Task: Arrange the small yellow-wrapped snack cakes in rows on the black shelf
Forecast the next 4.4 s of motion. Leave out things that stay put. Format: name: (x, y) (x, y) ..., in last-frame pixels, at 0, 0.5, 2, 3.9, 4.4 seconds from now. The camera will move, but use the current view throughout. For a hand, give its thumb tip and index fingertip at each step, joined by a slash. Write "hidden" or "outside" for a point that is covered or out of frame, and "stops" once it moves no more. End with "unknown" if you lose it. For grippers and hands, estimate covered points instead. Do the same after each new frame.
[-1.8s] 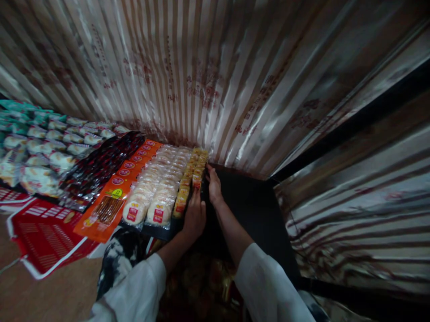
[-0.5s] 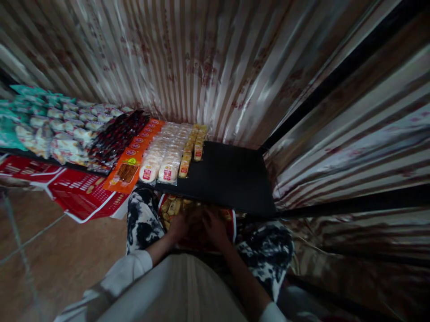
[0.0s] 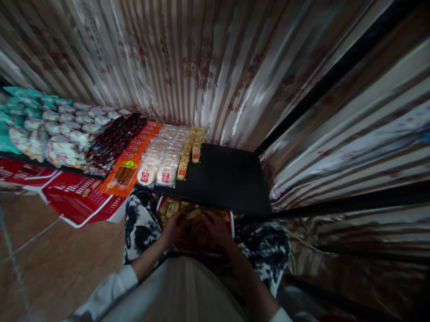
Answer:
small yellow-wrapped snack cake: (193, 214) (193, 212) (199, 163) (194, 155) (194, 159)
left hand: (186, 220)/(188, 215) (182, 217)/(187, 211) (199, 178)/(199, 171) (196, 168)/(195, 161) (196, 178)/(200, 173)
right hand: (203, 214)/(199, 212) (203, 209)/(199, 206) (202, 167)/(202, 165) (202, 150)/(199, 147) (205, 167)/(201, 163)

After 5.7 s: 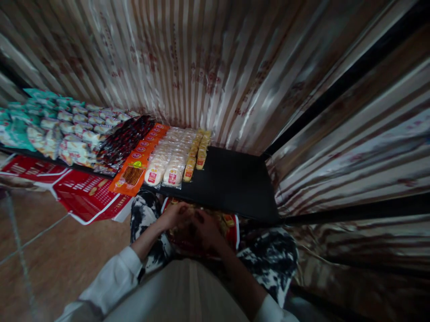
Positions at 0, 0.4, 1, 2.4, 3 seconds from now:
small yellow-wrapped snack cake: (189, 213) (195, 203) (195, 204) (203, 183) (201, 166)
left hand: (190, 213)/(190, 212) (183, 200)/(188, 208) (188, 205)/(193, 205) (200, 192)/(203, 183) (204, 181)/(204, 172)
right hand: (192, 217)/(190, 212) (202, 204)/(198, 199) (202, 206)/(201, 195) (205, 185)/(206, 183) (203, 170)/(204, 168)

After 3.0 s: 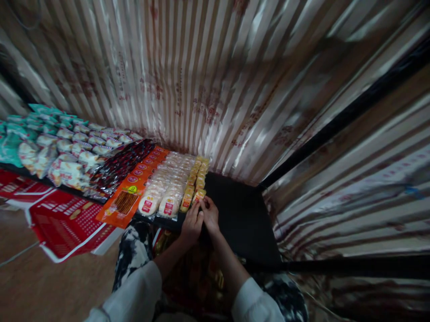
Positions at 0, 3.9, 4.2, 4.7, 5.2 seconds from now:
small yellow-wrapped snack cake: hidden (193, 242) (191, 236) (197, 222) (198, 204)
left hand: (202, 214)/(201, 203) (189, 253)/(191, 246) (188, 246)/(189, 238) (191, 232)/(192, 224) (190, 227)/(192, 217)
right hand: (201, 200)/(201, 197) (202, 238)/(198, 240) (202, 236)/(196, 236) (199, 227)/(197, 224) (200, 208)/(199, 204)

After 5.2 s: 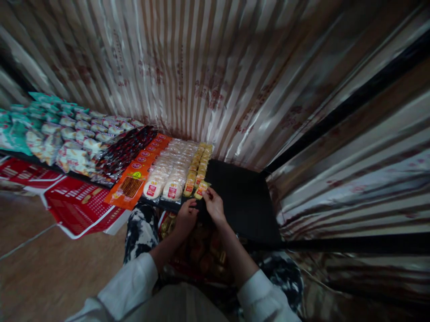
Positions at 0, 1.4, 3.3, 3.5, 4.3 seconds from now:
left hand: (193, 210)/(195, 201) (195, 204)/(199, 191) unknown
right hand: (203, 192)/(202, 189) (200, 189)/(202, 185) (200, 247)/(193, 241) (200, 247)/(193, 241) (194, 241)/(189, 232)

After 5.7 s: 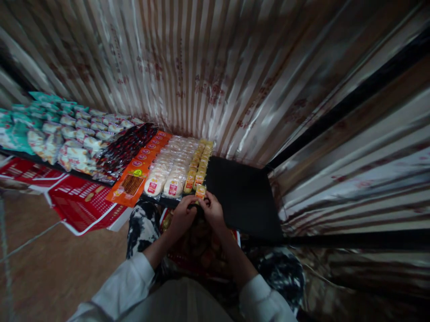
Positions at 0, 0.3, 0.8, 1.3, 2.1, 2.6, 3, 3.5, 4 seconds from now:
left hand: (193, 209)/(198, 200) (194, 206)/(200, 198) (193, 208)/(200, 196) (195, 205)/(201, 194) (197, 204)/(200, 192) (198, 203)/(200, 191) (194, 203)/(197, 191) (191, 204)/(193, 190) (193, 196)/(193, 184)
right hand: (200, 198)/(201, 192) (199, 194)/(202, 187) (201, 192)/(200, 186) (204, 192)/(204, 186) (209, 174)/(206, 170) (213, 164)/(208, 160) (212, 165)/(209, 160) (200, 185)/(209, 174) (200, 185)/(205, 175)

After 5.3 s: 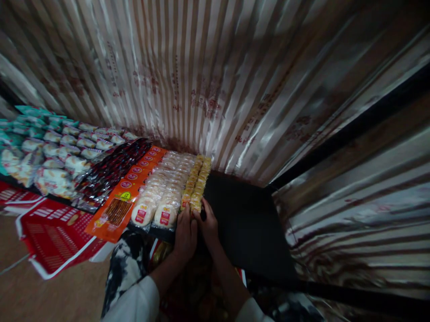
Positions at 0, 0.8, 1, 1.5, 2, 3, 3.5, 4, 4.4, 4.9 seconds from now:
small yellow-wrapped snack cake: (196, 206) (196, 205) (196, 205) (196, 212) (195, 223) (201, 223) stops
small yellow-wrapped snack cake: hidden hidden hidden hidden hidden hidden (188, 219) (189, 218) (187, 213) (185, 207)
left hand: (192, 222)/(188, 206) (194, 218)/(189, 203) (194, 218)/(189, 203) (194, 219)/(189, 204) (194, 221)/(191, 208) (196, 267)/(204, 259) (198, 222)/(192, 214) (193, 219)/(185, 212) (189, 220)/(182, 206) (187, 216)/(184, 203)
right hand: (195, 211)/(201, 198) (202, 210)/(202, 199) (199, 210)/(201, 199) (200, 211)/(204, 200) (200, 220)/(204, 211) (216, 281)/(211, 273) (208, 233)/(204, 220) (203, 227)/(196, 217) (200, 227)/(193, 216) (200, 228)/(193, 221)

